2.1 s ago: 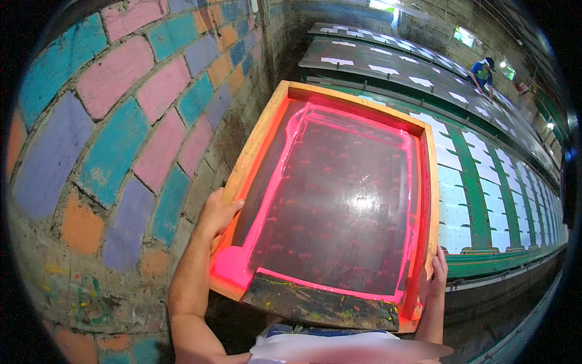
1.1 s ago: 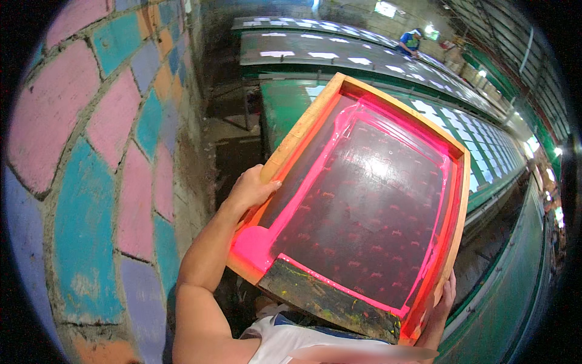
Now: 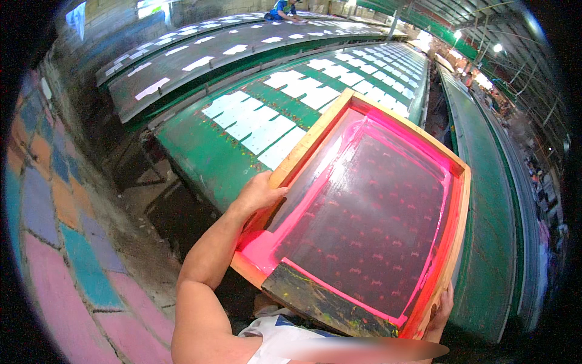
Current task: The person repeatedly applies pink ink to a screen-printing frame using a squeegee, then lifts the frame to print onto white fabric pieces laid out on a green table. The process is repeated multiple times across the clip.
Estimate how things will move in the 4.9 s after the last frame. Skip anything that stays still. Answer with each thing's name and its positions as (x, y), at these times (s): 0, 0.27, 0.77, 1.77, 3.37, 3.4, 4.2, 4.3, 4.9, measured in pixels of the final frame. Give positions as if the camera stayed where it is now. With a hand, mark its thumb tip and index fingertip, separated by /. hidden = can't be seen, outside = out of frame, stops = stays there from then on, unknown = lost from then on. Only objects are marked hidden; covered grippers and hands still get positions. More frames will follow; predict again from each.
wooden screen-printing frame with pink ink: (364, 212) (362, 208) (304, 165) (201, 107) (209, 87) (211, 89) (207, 109) (205, 108) (200, 116)
black paint-splattered squeegee: (327, 303) (315, 300) (248, 251) (164, 174) (150, 94) (151, 95) (160, 106) (161, 104) (160, 109)
left hand: (286, 191)/(274, 182) (284, 177)/(273, 166) (235, 140)/(230, 132) (156, 111)/(153, 108) (215, 60)/(223, 58) (217, 60)/(226, 57) (242, 73)/(254, 75) (245, 76)/(257, 77) (244, 81)/(257, 82)
right hand: (445, 291)/(447, 276) (433, 298)/(434, 283) (394, 272)/(399, 258) (269, 165)/(284, 160) (150, 194)/(180, 192) (146, 203)/(177, 202) (73, 200)/(94, 226) (75, 188)/(95, 207) (73, 201)/(87, 222)

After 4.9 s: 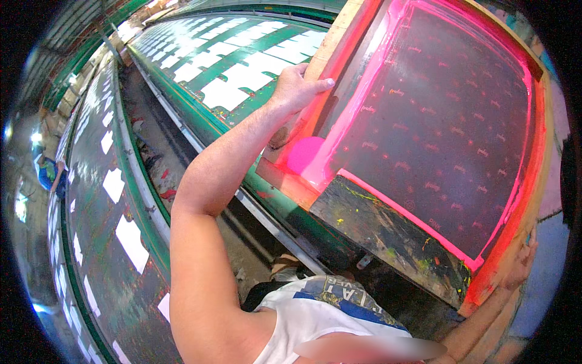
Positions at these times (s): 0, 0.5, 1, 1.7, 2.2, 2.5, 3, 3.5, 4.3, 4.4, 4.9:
wooden screen-printing frame with pink ink: (426, 135) (428, 119) (366, 101) (354, 106) (355, 108) (353, 119) (351, 121) (350, 128) (349, 123) (347, 126) (342, 123)
black paint-splattered squeegee: (393, 237) (382, 220) (303, 178) (296, 182) (297, 185) (298, 191) (296, 190) (295, 181) (300, 163) (300, 166) (317, 159)
left hand: (332, 82)/(323, 74) (328, 74)/(321, 68) (275, 75)/(276, 69) (266, 91)/(268, 86) (264, 96)/(264, 91) (270, 100)/(269, 98) (268, 89)/(261, 91) (269, 88)/(261, 88) (274, 91)/(271, 87) stops
right hand: (535, 244)/(530, 222) (541, 247)/(536, 221) (456, 202)/(456, 188) (433, 188)/(435, 179) (433, 190)/(434, 182) (416, 194)/(427, 193) (414, 201)/(425, 197) (401, 199)/(406, 186) (313, 185)/(313, 166) (310, 179)/(309, 164) (328, 169)/(327, 153)

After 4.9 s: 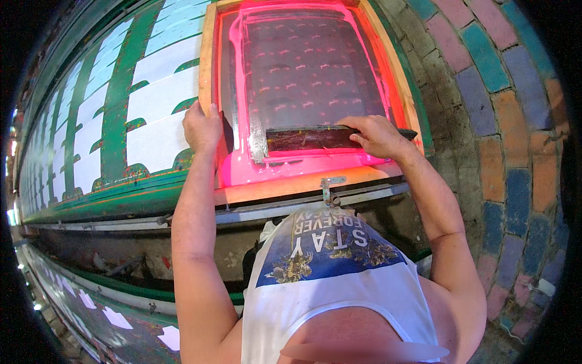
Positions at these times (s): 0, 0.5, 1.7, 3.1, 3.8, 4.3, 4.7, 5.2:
black paint-splattered squeegee: (336, 137) (320, 147) (300, 20) (303, 14) (320, 96) (333, 171) (338, 168) (334, 171)
left hand: (212, 105)/(200, 101) (213, 106)/(201, 101) (209, 121)/(194, 114) (212, 121)/(195, 114) (215, 117)/(197, 108) (216, 111)/(197, 101) (207, 109)/(188, 112) (207, 115)/(192, 123)
right hand: (351, 138)/(338, 126) (332, 146)/(314, 134) (302, 19)/(291, 19) (304, 13)/(295, 10) (325, 96)/(318, 92) (323, 187)/(323, 163) (386, 153)/(386, 133) (400, 111)/(401, 97)

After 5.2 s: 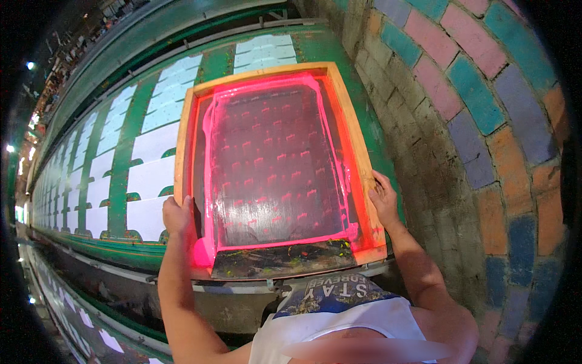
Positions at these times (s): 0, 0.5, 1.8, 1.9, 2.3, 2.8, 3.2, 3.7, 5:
wooden screen-printing frame with pink ink: (273, 166) (274, 166) (275, 172) (276, 172) (279, 171) (279, 169) (278, 170) (289, 161) (404, 150)
black paint-splattered squeegee: (286, 259) (286, 262) (320, 152) (303, 164) (277, 239) (284, 264) (290, 262) (295, 262) (455, 234)
left hand: (188, 197)/(177, 202) (190, 202)/(180, 202) (184, 194)/(182, 202) (184, 194)/(182, 202) (185, 193)/(183, 200) (193, 199)/(183, 200) (195, 201)/(187, 200) (190, 198)/(185, 198) (323, 219)/(304, 216)
right hand: (367, 190)/(371, 172) (376, 187)/(380, 175) (325, 161)/(327, 155) (305, 174)/(306, 166) (277, 250)/(268, 235) (305, 257)/(298, 238) (387, 171)/(387, 159) (375, 169)/(381, 147) (460, 143)/(447, 130)

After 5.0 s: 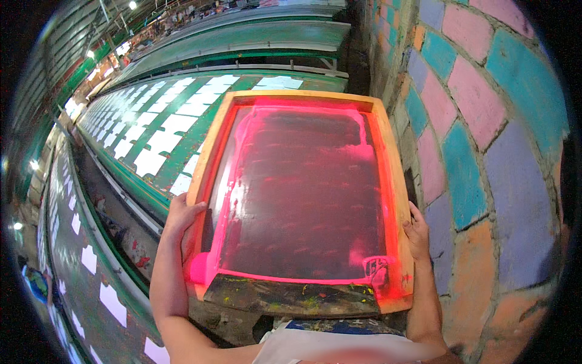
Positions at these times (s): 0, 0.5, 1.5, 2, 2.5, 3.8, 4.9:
wooden screen-printing frame with pink ink: (302, 191) (299, 151) (303, 86) (302, 75) (301, 77) (296, 88) (295, 95)
black paint-splattered squeegee: (293, 297) (331, 231) (357, 110) (348, 89) (356, 80) (326, 61) (328, 60)
left hand: (204, 204)/(200, 198) (208, 192)/(203, 186) (251, 129)/(239, 130) (266, 111)/(256, 113) (308, 117)/(300, 121) (379, 114)/(383, 125) (380, 123)/(385, 132)
right hand: (405, 220)/(406, 203) (384, 152)/(383, 141) (353, 76)/(346, 76) (342, 63)/(336, 63) (319, 59)/(309, 62) (250, 66)/(238, 77) (251, 65)/(245, 76)

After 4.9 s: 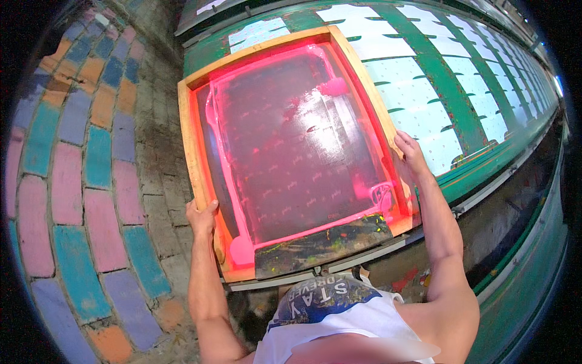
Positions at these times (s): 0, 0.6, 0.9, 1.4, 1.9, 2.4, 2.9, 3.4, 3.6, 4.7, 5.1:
wooden screen-printing frame with pink ink: (289, 147) (290, 157) (287, 184) stops
black paint-splattered squeegee: (326, 247) (325, 246) (300, 247) stops
left hand: (214, 203)/(207, 199) (218, 201)/(210, 194) (196, 248)/(187, 238) (232, 303)/(242, 304) (230, 307)/(246, 306) (220, 298)/(238, 300) (219, 294)/(233, 298) (223, 286)/(232, 289) (234, 281)/(239, 281) (272, 291)/(277, 291) (276, 296)/(279, 292)
right hand: (395, 138)/(388, 129) (395, 145)/(399, 133) (431, 195)/(435, 180) (328, 310)/(326, 305) (321, 309)/(322, 305) (319, 317)/(318, 310) (314, 310)/(314, 306) (315, 308)/(314, 302) (319, 317)/(318, 310) (300, 297)/(300, 295) (305, 300)/(304, 300)

